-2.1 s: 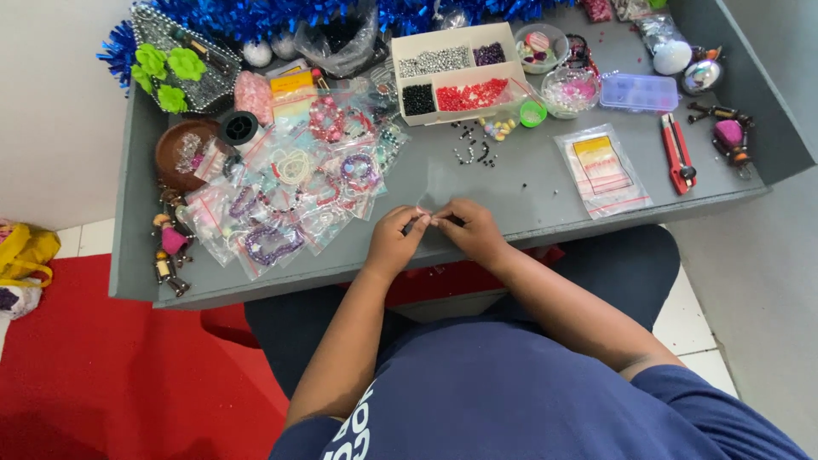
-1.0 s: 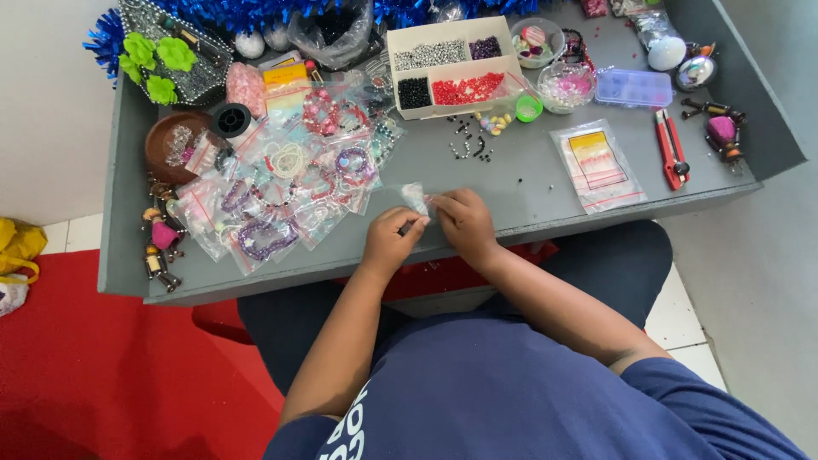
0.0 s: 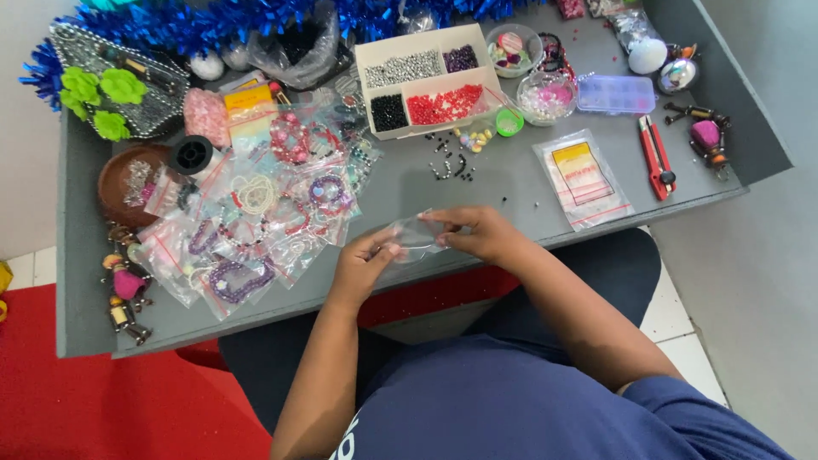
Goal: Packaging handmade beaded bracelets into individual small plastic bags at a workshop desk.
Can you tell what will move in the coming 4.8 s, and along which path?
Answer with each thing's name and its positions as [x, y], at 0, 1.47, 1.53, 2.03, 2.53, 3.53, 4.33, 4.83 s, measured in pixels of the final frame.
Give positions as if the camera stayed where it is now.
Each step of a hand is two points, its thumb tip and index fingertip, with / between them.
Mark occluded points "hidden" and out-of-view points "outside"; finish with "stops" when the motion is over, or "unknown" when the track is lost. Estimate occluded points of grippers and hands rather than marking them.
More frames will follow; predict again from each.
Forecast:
small clear zip bag: [415, 238] [393, 217] [395, 219] [396, 217] [393, 220] [278, 238] [396, 283] [379, 276]
silver bead strand: hidden hidden hidden [598, 21] [549, 68] [387, 226] [436, 295] [411, 273]
left hand: [404, 247]/[402, 230] [375, 232]/[381, 233] [375, 231]/[382, 232] [376, 232]/[384, 233] [374, 232]/[381, 232] [282, 236]/[287, 242] [373, 270]/[385, 270] [372, 263]/[387, 259]
right hand: [439, 240]/[424, 216] [567, 64]/[563, 62] [575, 65]/[559, 59] outside unknown

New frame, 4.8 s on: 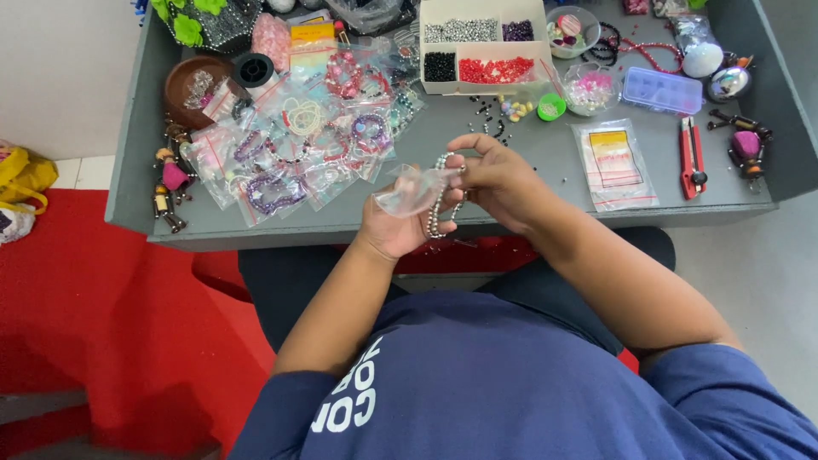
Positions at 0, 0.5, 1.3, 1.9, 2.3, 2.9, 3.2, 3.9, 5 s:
small clear zip bag: [409, 192] [411, 184] [446, 181] [455, 193] [459, 213] [461, 215] [461, 218] [462, 228] [458, 226]
silver bead strand: [438, 198] [461, 169] [494, 184] [485, 181] [477, 179] [473, 188] [465, 184] [452, 203] [463, 206]
left hand: [405, 179]/[420, 177] [396, 177]/[411, 180] [427, 182]/[429, 185] [421, 195]/[431, 156] [466, 218]/[464, 213] [471, 220]/[462, 209] [472, 225]/[470, 211] [475, 223]/[476, 203] [471, 210]/[472, 211]
right hand: [456, 180]/[454, 147] [480, 151]/[478, 111] [478, 169]/[472, 166] [490, 177]/[492, 174] [466, 191]/[457, 177] [484, 175]/[453, 163] [476, 166]/[446, 150] [471, 201]/[443, 170] [463, 190]/[456, 182]

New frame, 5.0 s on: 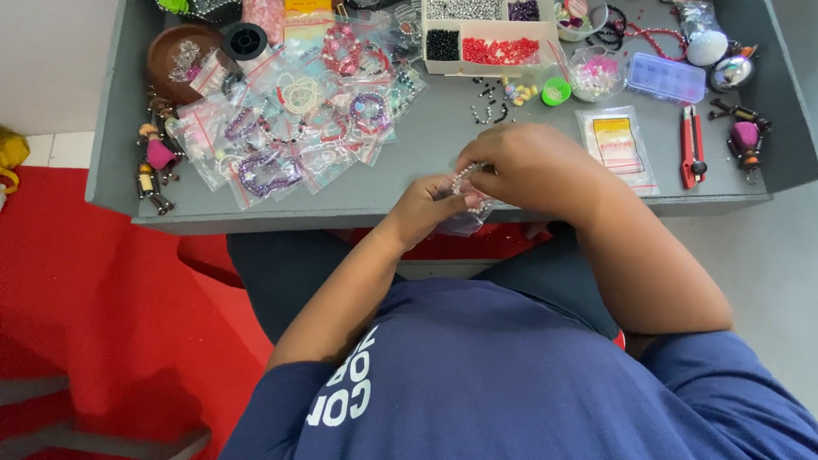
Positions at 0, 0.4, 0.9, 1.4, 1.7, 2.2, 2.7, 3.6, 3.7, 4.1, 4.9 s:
small clear zip bag: [465, 212] [465, 211] [456, 211] [456, 210] [456, 213] [451, 209] [450, 207] [443, 191] [445, 191] [447, 175] [447, 195]
silver bead strand: [472, 192] [471, 206] [461, 196] [462, 202] [460, 208] [454, 204] [451, 205] [443, 193] [445, 192] [447, 178] [445, 196]
left hand: [479, 196]/[478, 197] [482, 193]/[481, 196] [475, 184]/[475, 187] [475, 186]/[475, 187] [472, 187]/[472, 189] [470, 182]/[468, 186] [465, 178]/[466, 178] [445, 159]/[451, 158] [444, 157]/[451, 156] [418, 151]/[428, 148] [446, 170]/[445, 182]
right hand: [473, 175]/[465, 166] [472, 176]/[460, 172] [477, 165]/[461, 161] [468, 165]/[454, 164] [470, 169]/[455, 174] [483, 159]/[450, 154] [486, 162]/[447, 140] [467, 168]/[463, 157] [468, 164]/[466, 161] [474, 154]/[473, 155] [452, 177]/[453, 174]

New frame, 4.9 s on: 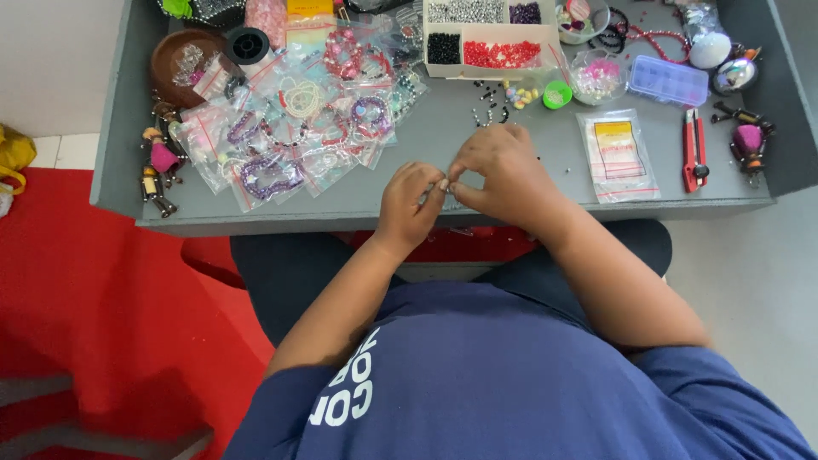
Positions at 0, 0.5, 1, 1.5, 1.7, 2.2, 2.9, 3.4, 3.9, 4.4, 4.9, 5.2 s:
small clear zip bag: [447, 201] [451, 207] [373, 174] [327, 104] stops
silver bead strand: [445, 202] [451, 212] [373, 174] [327, 104] stops
pack of zip bags with yellow label: [617, 155] [617, 155] [617, 155] [617, 155] [617, 155] [617, 155] [617, 155] [617, 155] [617, 155] [609, 148] [480, 154] [470, 153]
left hand: [446, 175]/[446, 187] [446, 184]/[445, 194] [344, 146]/[351, 153] [299, 77]/[281, 73] [286, 67]/[238, 19] [379, 109]/[337, 78] [465, 169]/[462, 146] [461, 166]/[461, 154] [458, 166]/[462, 158] [456, 165]/[460, 161] [452, 192]/[444, 129] [448, 165]/[453, 155]
right hand: [453, 182]/[454, 179] [452, 190]/[455, 191] [471, 176]/[475, 173] [476, 169]/[478, 167] [478, 170]/[478, 168] [478, 169]/[478, 167] [477, 169]/[477, 167] [475, 168]/[478, 166] [546, 154]/[549, 147] [632, 189]/[624, 185] [530, 142]/[534, 133] [498, 144]/[512, 139]

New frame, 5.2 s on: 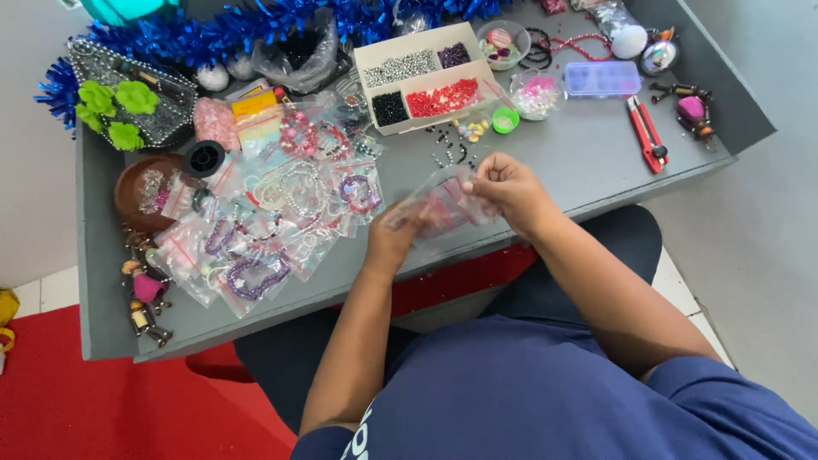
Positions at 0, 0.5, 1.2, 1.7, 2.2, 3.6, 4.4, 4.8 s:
pack of zip bags with yellow label: [442, 204] [424, 202] [421, 205] [433, 208] [441, 211] [439, 197] [431, 194] [439, 196]
small clear zip bag: hidden hidden hidden hidden hidden [473, 180] [576, 139] [588, 163]
left hand: [425, 216]/[427, 206] [392, 201]/[403, 217] [404, 211]/[406, 219] [419, 227]/[413, 220] [426, 214]/[413, 221] [426, 212]/[412, 195] [406, 206]/[412, 193] [413, 209]/[417, 201]
right hand: [466, 187]/[477, 179] [467, 182]/[467, 174] [451, 206]/[457, 199] [453, 197]/[453, 174] [460, 179]/[465, 177] [477, 187]/[474, 175] [610, 145]/[625, 122] [629, 143]/[625, 131]

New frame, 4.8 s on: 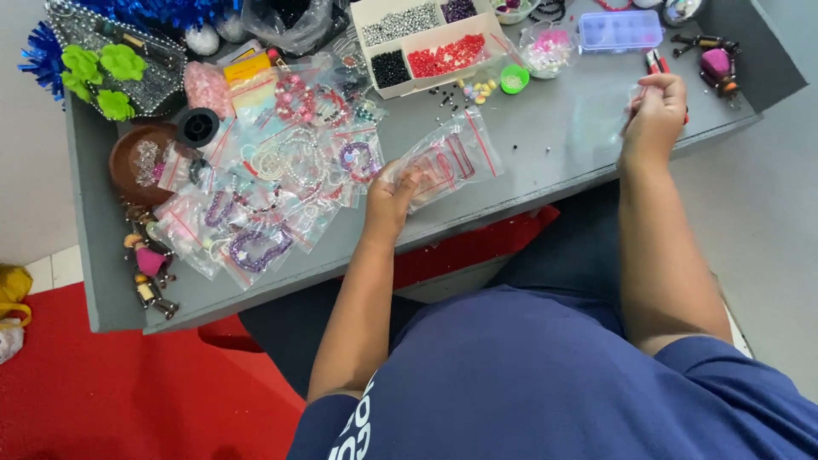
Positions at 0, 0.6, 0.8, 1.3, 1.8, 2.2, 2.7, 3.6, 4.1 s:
pack of zip bags with yellow label: [444, 160] [451, 172] [508, 118] [605, 105] stops
small clear zip bag: [603, 121] [531, 183] [566, 143] [621, 179] [619, 86] [596, 127] [611, 107] [436, 165] [436, 159]
left hand: [417, 173]/[421, 165] [427, 183]/[422, 167] [421, 180]/[419, 161] [426, 182]/[430, 171] [430, 185]/[436, 176] [432, 185]/[437, 177] [434, 185]/[439, 178] [431, 180]/[431, 186] [445, 174]/[445, 179]
right hand: [649, 97]/[645, 84] [500, 155]/[494, 154] [574, 111]/[566, 109] [621, 138]/[645, 158] [651, 78]/[659, 78] [629, 109]/[636, 108] [631, 85]/[645, 90] [470, 157]/[466, 159] [453, 179]/[454, 179]

